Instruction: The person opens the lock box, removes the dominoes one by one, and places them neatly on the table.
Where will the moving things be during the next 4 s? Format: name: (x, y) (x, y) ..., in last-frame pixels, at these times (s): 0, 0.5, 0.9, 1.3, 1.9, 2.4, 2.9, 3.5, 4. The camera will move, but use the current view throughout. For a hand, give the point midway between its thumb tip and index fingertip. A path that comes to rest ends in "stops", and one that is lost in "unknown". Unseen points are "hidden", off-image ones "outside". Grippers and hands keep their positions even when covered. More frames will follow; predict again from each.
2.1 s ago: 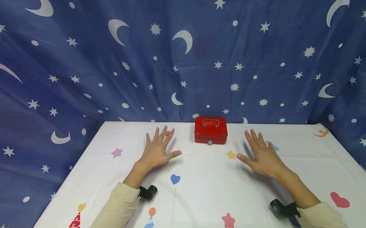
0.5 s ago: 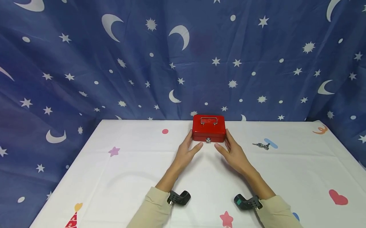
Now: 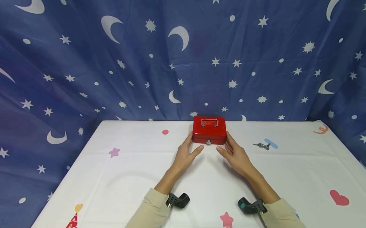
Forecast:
red metal lock box: (209, 130) (210, 135) (209, 138) (210, 142) (210, 146) (210, 151) (211, 157) (210, 162) (210, 164)
left hand: (197, 138) (197, 142) (196, 147) (195, 151) (195, 156) (195, 162) (194, 169) (193, 175) (192, 170)
right hand: (221, 140) (222, 145) (223, 149) (223, 154) (226, 159) (228, 163) (229, 169) (229, 174) (230, 169)

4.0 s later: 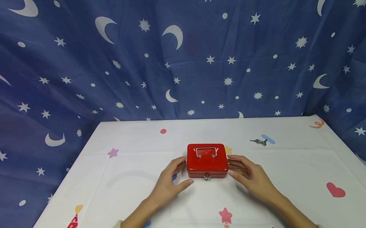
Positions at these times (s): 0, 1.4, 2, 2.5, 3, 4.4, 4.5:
red metal lock box: (208, 161) (208, 161) (208, 158) (209, 154) (208, 151) stops
left hand: (190, 168) (190, 160) (190, 156) (191, 149) stops
right hand: (227, 166) (225, 158) (226, 153) (224, 149) (224, 146) (258, 141) (258, 142)

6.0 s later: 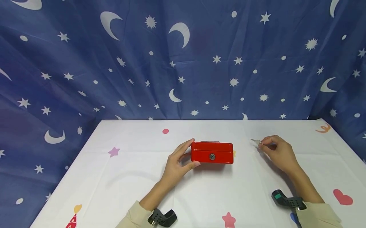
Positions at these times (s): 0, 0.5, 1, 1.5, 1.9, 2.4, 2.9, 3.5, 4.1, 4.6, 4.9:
small silver keys on a ring: (259, 142) (255, 137) (247, 137) (233, 146) (223, 150) (221, 154) (219, 154) (219, 154) (214, 157) stops
right hand: (260, 146) (256, 142) (248, 139) (235, 147) (226, 149) (222, 154) (220, 155) (222, 155) (214, 159) stops

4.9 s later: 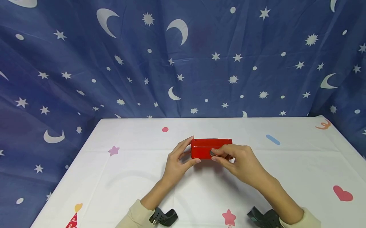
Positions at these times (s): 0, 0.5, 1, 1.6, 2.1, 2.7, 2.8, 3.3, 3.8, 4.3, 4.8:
small silver keys on a ring: (214, 154) (214, 153) (214, 153) (214, 153) (214, 154) (214, 153) (214, 152) (213, 158) (214, 160) (214, 161) (214, 168)
right hand: (213, 159) (213, 159) (213, 158) (212, 157) (214, 158) (215, 159) (215, 159) (225, 148) (228, 146) stops

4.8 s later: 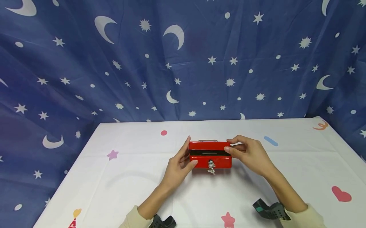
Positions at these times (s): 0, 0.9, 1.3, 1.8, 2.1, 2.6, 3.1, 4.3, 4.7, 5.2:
small silver keys on a ring: (212, 170) (205, 176) stops
left hand: (193, 149) (191, 152) (191, 152) (188, 143) (187, 138) (188, 136) (190, 139) (191, 151) stops
right hand: (225, 147) (223, 146) (223, 147) (223, 135) (224, 132) (224, 131) (224, 131) (218, 141) (212, 145) (209, 146)

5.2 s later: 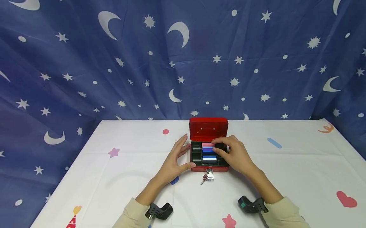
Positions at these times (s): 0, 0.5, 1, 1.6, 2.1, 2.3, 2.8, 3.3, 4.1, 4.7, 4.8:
pink domino: (208, 145) (208, 145) (208, 145) (208, 146) (208, 147) (208, 147) (208, 149) (208, 148) (215, 141) (238, 131) (240, 131)
right hand: (212, 147) (211, 147) (211, 148) (211, 148) (210, 148) (210, 147) (210, 149) (209, 149) (217, 140) (240, 131) (242, 131)

